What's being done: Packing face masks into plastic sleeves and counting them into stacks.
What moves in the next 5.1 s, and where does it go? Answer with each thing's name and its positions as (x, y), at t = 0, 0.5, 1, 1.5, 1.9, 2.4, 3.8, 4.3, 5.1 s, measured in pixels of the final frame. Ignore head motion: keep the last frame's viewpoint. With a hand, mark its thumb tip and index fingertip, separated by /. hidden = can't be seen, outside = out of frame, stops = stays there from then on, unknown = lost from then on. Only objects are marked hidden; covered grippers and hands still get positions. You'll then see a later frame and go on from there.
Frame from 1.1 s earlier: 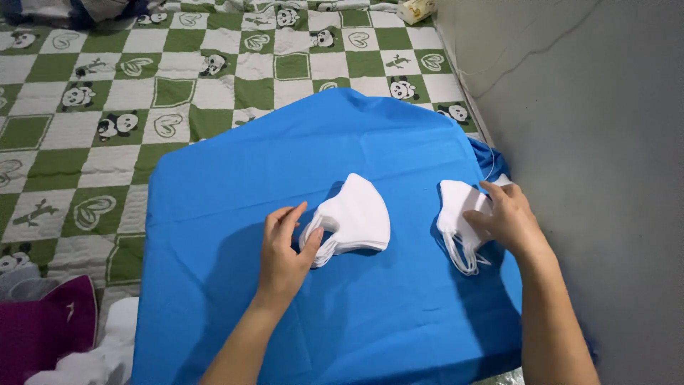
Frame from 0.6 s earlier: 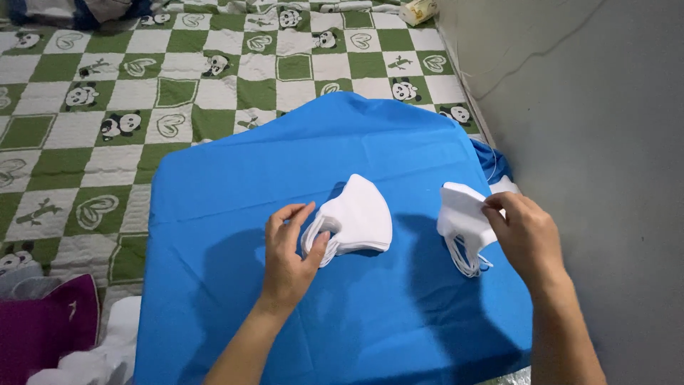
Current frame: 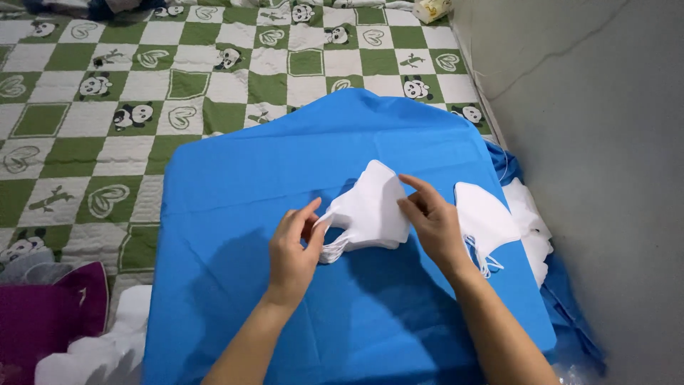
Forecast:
white face mask: (484, 218) (484, 218) (484, 218) (476, 215) (476, 214) (477, 217) (362, 210) (370, 209) (370, 209)
left hand: (323, 224)/(319, 200) (336, 232)/(325, 204) (328, 231)/(322, 207) (331, 226)/(319, 203) (329, 227)/(318, 203) (343, 235)/(330, 201) (318, 231)/(321, 206) (332, 227)/(317, 204) (328, 226)/(315, 202)
right hand: (405, 201)/(403, 176) (392, 207)/(384, 196) (399, 209)/(392, 193) (479, 223)/(496, 196) (477, 223)/(500, 195) (503, 217)/(501, 207) (388, 206)/(381, 199) (452, 210)/(452, 184) (490, 220)/(494, 212)

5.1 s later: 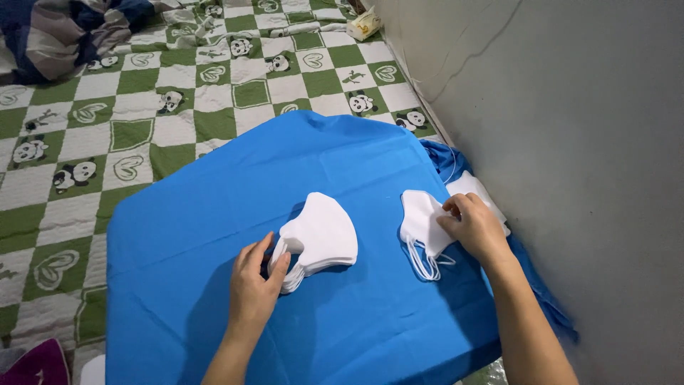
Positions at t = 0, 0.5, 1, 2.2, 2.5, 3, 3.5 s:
white face mask: (426, 221) (427, 224) (322, 221) (323, 230) (323, 230) hidden hidden
white face mask: hidden hidden (429, 225) (426, 227) (427, 224) (345, 264) (318, 228)
left hand: (284, 255)/(270, 233) (287, 256)/(271, 230) (283, 261)/(268, 230) (285, 255)/(270, 232) (285, 255)/(269, 229) (314, 276)/(306, 241) (270, 249)/(260, 226)
right hand: (440, 218)/(443, 210) (450, 211)/(445, 208) (361, 220)/(355, 197) (436, 223)/(432, 191) (437, 222)/(440, 206) (364, 239)/(364, 238) (343, 214)/(339, 198)

